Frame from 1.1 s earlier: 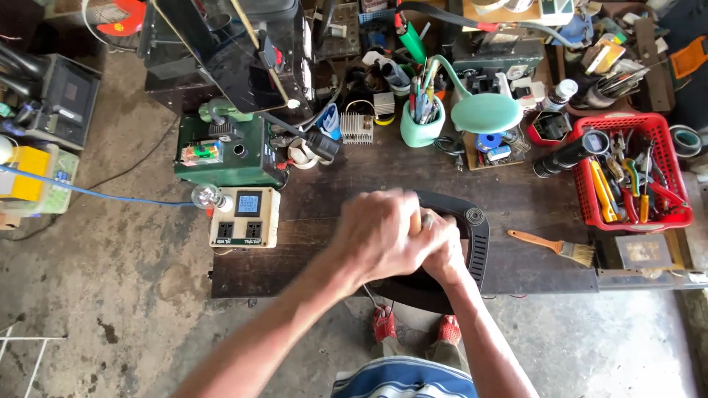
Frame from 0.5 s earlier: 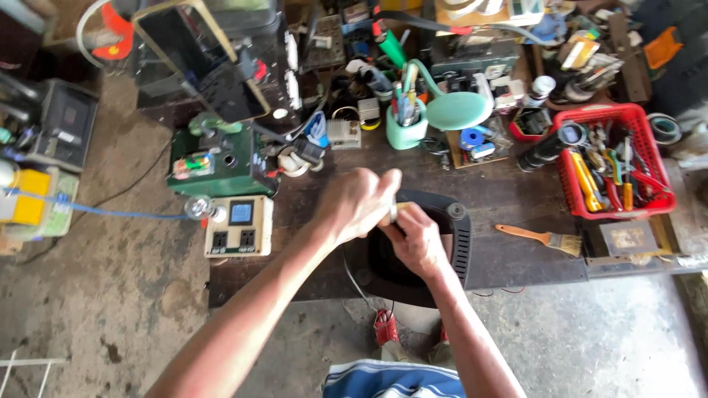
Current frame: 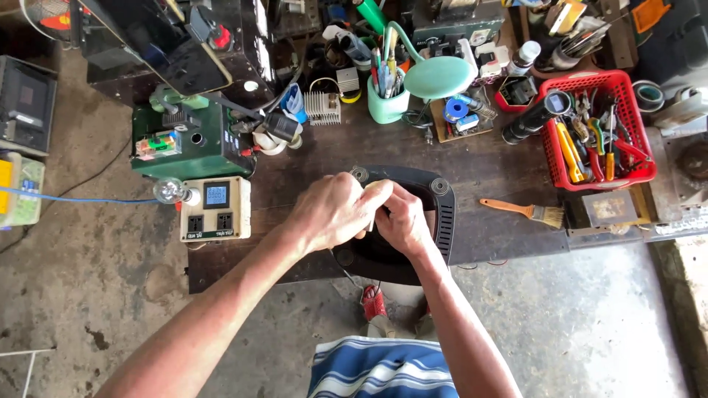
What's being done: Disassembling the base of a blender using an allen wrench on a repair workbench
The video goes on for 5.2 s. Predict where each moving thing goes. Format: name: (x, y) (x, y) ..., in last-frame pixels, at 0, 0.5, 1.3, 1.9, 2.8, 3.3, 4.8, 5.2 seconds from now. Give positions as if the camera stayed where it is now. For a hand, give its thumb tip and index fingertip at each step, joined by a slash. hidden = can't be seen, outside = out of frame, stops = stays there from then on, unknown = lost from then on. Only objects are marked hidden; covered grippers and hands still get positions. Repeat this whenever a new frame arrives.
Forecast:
silver metal allen wrench: (371, 220) (368, 216) (363, 209) (375, 164) hidden hidden hidden (361, 187)
left hand: (382, 211)/(366, 214) (390, 153)/(363, 192) (367, 234)/(357, 191) (385, 180)/(352, 179) (351, 214)/(349, 202) (389, 190)/(362, 193) (398, 180)/(357, 194) (380, 200)/(354, 170)
right hand: (370, 200)/(371, 204) (367, 201)/(374, 207) (363, 205)/(371, 209) (367, 200)/(374, 206) (369, 201)/(372, 207) (367, 204)/(381, 209) (357, 206)/(372, 204) (359, 203)/(366, 187)

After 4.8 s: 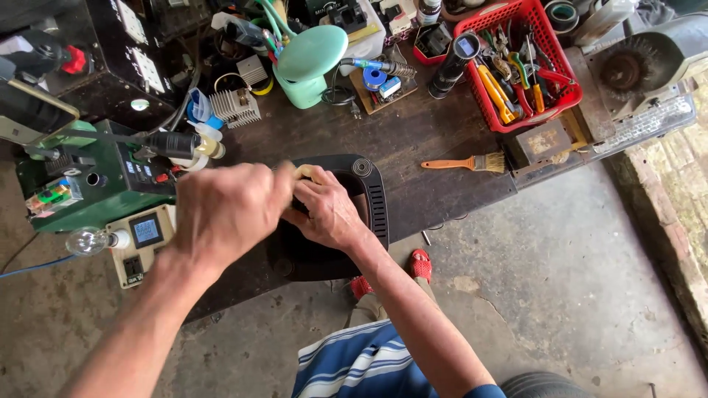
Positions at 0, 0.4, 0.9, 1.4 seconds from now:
silver metal allen wrench: hidden (260, 194) (280, 212) (284, 197)
left hand: (296, 177)/(256, 203) (284, 203)/(248, 178) (293, 183)/(306, 225) (287, 154)/(254, 199)
right hand: (279, 209)/(295, 202) (283, 204)/(283, 187) (285, 198)/(288, 191) (282, 203)/(278, 190)

